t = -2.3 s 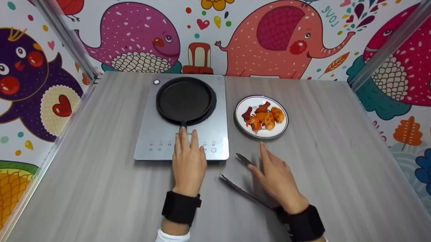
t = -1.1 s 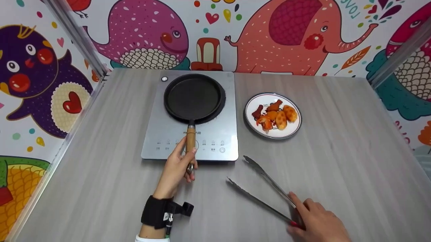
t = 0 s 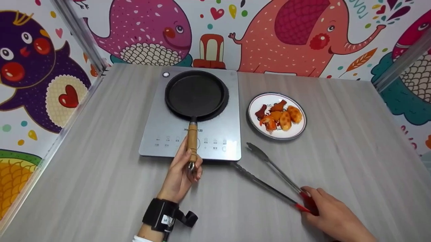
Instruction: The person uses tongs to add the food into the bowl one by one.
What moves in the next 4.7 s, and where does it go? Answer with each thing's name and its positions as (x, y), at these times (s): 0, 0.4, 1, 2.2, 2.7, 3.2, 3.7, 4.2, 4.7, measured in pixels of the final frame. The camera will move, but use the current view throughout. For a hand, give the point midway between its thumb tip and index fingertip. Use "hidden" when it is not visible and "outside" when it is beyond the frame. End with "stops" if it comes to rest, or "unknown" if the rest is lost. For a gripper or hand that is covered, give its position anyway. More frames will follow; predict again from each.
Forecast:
metal tongs with red handles: (279, 184) (283, 182) (294, 176) (298, 122) (292, 126) (288, 126) (286, 126) stops
right hand: (303, 208) (305, 205) (318, 201) (318, 139) (311, 142) (308, 143) (304, 146) (301, 146) (299, 143)

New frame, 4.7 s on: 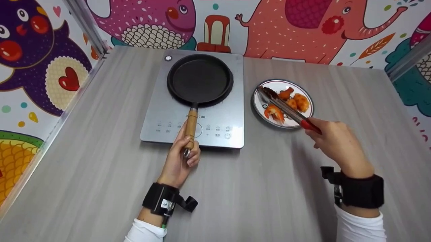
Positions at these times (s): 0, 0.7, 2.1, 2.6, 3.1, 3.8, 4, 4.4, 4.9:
metal tongs with red handles: (292, 112) (294, 109) (279, 93) (251, 84) (226, 88) (205, 92) (204, 92) (203, 93) (205, 95)
dark red drumstick: (265, 93) (267, 92) (254, 72) (228, 62) (203, 68) (183, 73) (182, 74) (180, 76) (177, 80)
right hand: (305, 132) (307, 129) (295, 115) (270, 109) (244, 110) (222, 112) stops

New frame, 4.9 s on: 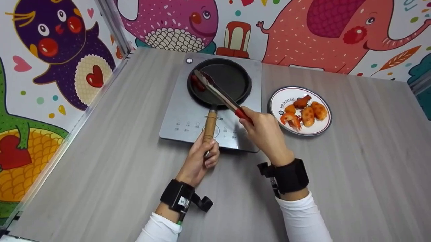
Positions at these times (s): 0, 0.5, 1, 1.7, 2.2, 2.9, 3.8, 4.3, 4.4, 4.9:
metal tongs with red handles: (225, 98) (228, 97) (242, 99) (276, 88) (304, 91) (320, 105) (319, 111) (322, 116) (324, 117) (325, 118)
right hand: (240, 117) (243, 117) (263, 117) (295, 112) (322, 114) (332, 125) (332, 129) (335, 135) stops

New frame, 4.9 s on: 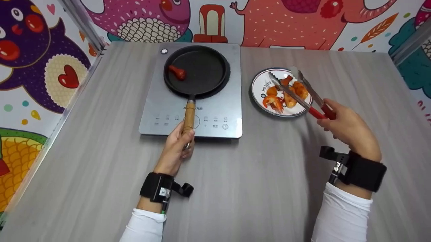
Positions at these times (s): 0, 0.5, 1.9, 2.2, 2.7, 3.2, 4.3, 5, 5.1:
metal tongs with red handles: (304, 96) (302, 97) (302, 95) (302, 97) (299, 99) (299, 95) (300, 90) (290, 78) (286, 75)
orange-brown fried drumstick: (286, 81) (286, 81) (286, 81) (286, 81) (281, 85) (285, 81) (283, 76) (272, 64) (269, 62)
right hand: (318, 114) (314, 113) (315, 114) (314, 115) (309, 115) (309, 112) (310, 108) (304, 100) (301, 98)

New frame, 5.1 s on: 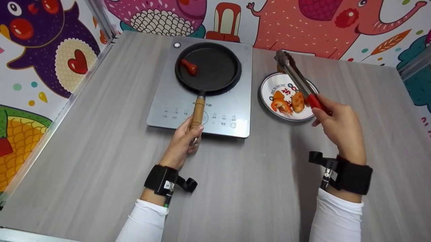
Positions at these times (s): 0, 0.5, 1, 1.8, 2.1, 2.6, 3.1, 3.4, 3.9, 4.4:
metal tongs with red handles: (300, 80) (278, 73) (246, 72) (216, 70) (211, 69) (210, 70) (210, 71) (211, 70) (214, 71) (218, 71)
orange-brown fried drumstick: (283, 65) (260, 54) (229, 57) (202, 55) (198, 54) (197, 54) (198, 56) (198, 56) (201, 56) (201, 56)
right hand: (312, 104) (291, 98) (262, 98) (231, 91) (225, 89) (224, 90) (226, 91) (226, 90) (229, 90) (232, 91)

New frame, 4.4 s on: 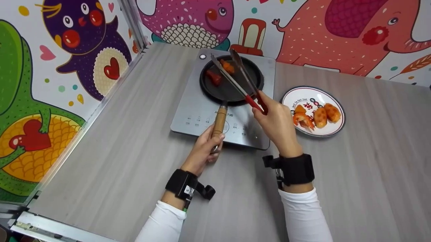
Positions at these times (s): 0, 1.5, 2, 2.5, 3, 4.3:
metal tongs with red handles: (242, 83) (266, 89) (286, 100) (314, 115) (326, 124) (337, 143)
right hand: (255, 102) (281, 112) (301, 122) (327, 139) (339, 149) (348, 169)

